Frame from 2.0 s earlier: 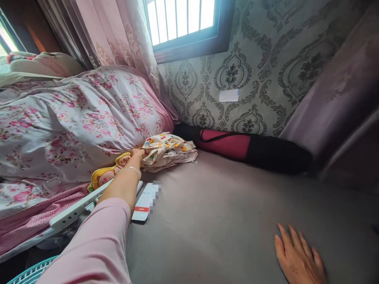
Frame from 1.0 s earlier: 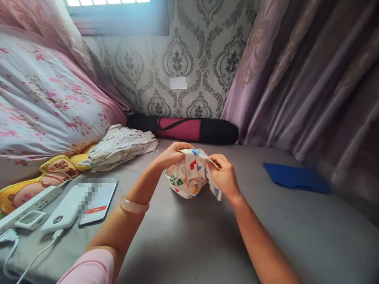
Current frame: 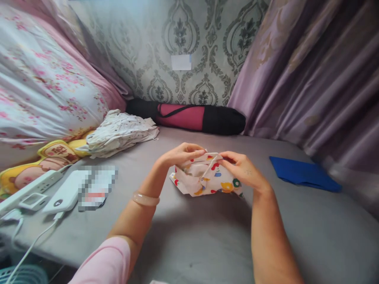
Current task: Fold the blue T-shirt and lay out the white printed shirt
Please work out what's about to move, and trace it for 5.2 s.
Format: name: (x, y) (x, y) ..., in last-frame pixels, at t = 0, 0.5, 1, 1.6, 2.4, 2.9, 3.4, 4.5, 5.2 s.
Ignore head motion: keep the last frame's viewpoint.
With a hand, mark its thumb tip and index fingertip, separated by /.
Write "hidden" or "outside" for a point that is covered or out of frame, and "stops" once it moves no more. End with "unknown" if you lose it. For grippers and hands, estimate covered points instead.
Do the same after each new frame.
white shirt with colorful print: (206, 176) (213, 170) (213, 169) (213, 136) (213, 156) (216, 150) (215, 212) (197, 204) (199, 196)
left hand: (204, 152)/(206, 157) (189, 152)/(194, 159) (191, 153)/(191, 156) (168, 110)/(171, 104) (177, 97)/(179, 97) (127, 99)/(129, 82) unknown
right hand: (219, 160)/(214, 157) (237, 155)/(235, 151) (235, 155)/(232, 152) (265, 117)/(258, 112) (264, 97)/(257, 96) (345, 106)/(319, 84) unknown

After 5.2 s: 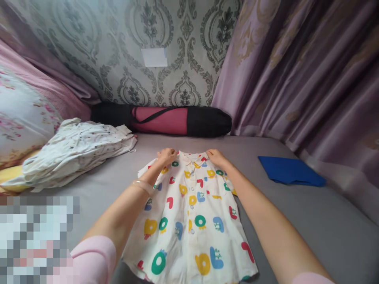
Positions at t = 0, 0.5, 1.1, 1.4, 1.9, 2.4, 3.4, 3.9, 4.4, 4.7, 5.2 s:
white shirt with colorful print: (191, 211) (190, 209) (196, 210) (194, 210) (192, 208) (193, 210) (194, 204) (190, 208) (189, 207) (187, 207) (186, 214)
left hand: (177, 153)/(176, 157) (177, 154)/(177, 154) (210, 165)/(211, 163) (214, 167)/(212, 160) (216, 168)/(212, 159) (217, 169)/(213, 160) (139, 164)/(142, 165) (150, 165)/(148, 166) (145, 162)/(145, 163) (142, 159)/(144, 158) (137, 166)/(131, 165)
right hand: (207, 152)/(206, 157) (203, 153)/(202, 153) (220, 161)/(221, 163) (223, 161)/(226, 162) (239, 164)/(238, 164) (241, 167)/(240, 164) (215, 168)/(218, 161) (168, 161)/(171, 154) (168, 163)/(172, 155) (165, 164)/(170, 155) (168, 162)/(171, 153)

